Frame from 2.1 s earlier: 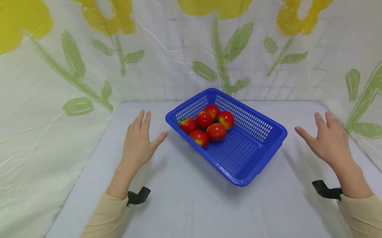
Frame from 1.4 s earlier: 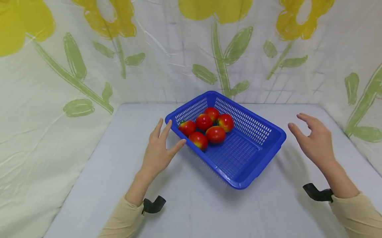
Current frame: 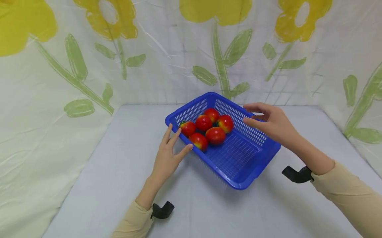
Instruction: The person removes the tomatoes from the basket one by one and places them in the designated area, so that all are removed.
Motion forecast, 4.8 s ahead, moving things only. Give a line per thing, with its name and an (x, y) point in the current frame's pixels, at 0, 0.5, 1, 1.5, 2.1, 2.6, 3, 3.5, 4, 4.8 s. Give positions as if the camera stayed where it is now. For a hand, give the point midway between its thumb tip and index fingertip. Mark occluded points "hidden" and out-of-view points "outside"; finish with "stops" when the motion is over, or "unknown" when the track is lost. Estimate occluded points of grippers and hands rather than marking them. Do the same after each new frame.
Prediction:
right hand: (241, 114) (226, 114) (213, 121) (208, 128) (199, 132) (197, 137) (195, 139) stops

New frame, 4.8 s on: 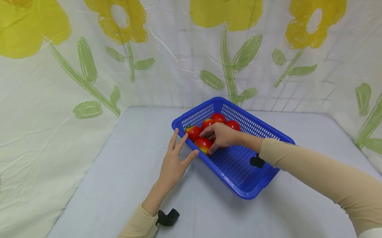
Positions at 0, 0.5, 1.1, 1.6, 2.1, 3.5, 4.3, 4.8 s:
red and yellow tomato: (204, 145) (204, 143) (205, 139) (209, 130) (214, 126) (230, 127) (242, 131) (247, 130)
right hand: (201, 144) (202, 142) (203, 137) (207, 129) (212, 124) (227, 123) (239, 127) (246, 126)

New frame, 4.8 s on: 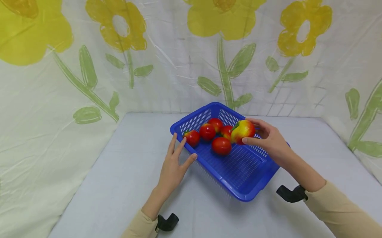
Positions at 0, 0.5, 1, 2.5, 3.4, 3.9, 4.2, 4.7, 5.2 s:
red and yellow tomato: (243, 132) (259, 129) (283, 131) (291, 150) (291, 149) (292, 152) (291, 150) hidden hidden
right hand: (242, 129) (258, 127) (283, 129) (285, 150) (283, 150) (285, 152) (284, 150) (282, 151) (291, 150)

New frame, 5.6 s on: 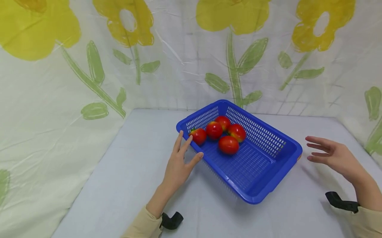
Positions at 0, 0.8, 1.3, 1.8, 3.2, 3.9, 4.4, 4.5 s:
right hand: (305, 147) (279, 115) (240, 118) (226, 119) (211, 126) (211, 128) (211, 126) (212, 125)

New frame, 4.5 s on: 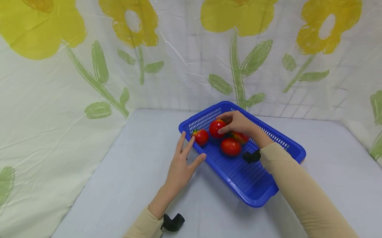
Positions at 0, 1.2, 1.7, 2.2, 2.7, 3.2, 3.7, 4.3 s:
red and yellow tomato: (218, 128) (219, 126) (219, 125) (220, 123) (223, 121) (229, 121) (236, 123) (248, 122)
right hand: (215, 126) (216, 122) (216, 120) (215, 119) (217, 118) (221, 120) (226, 122) (238, 118)

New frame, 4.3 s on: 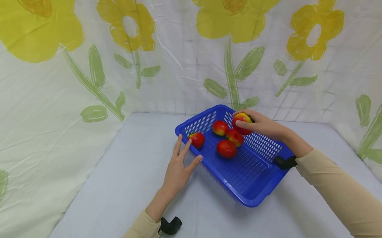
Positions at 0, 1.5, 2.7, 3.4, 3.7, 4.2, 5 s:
red and yellow tomato: (243, 124) (264, 128) (304, 138) (319, 145) (316, 150) (309, 155) (309, 155)
right hand: (233, 121) (258, 127) (298, 136) (314, 141) (312, 148) (304, 154) (305, 155)

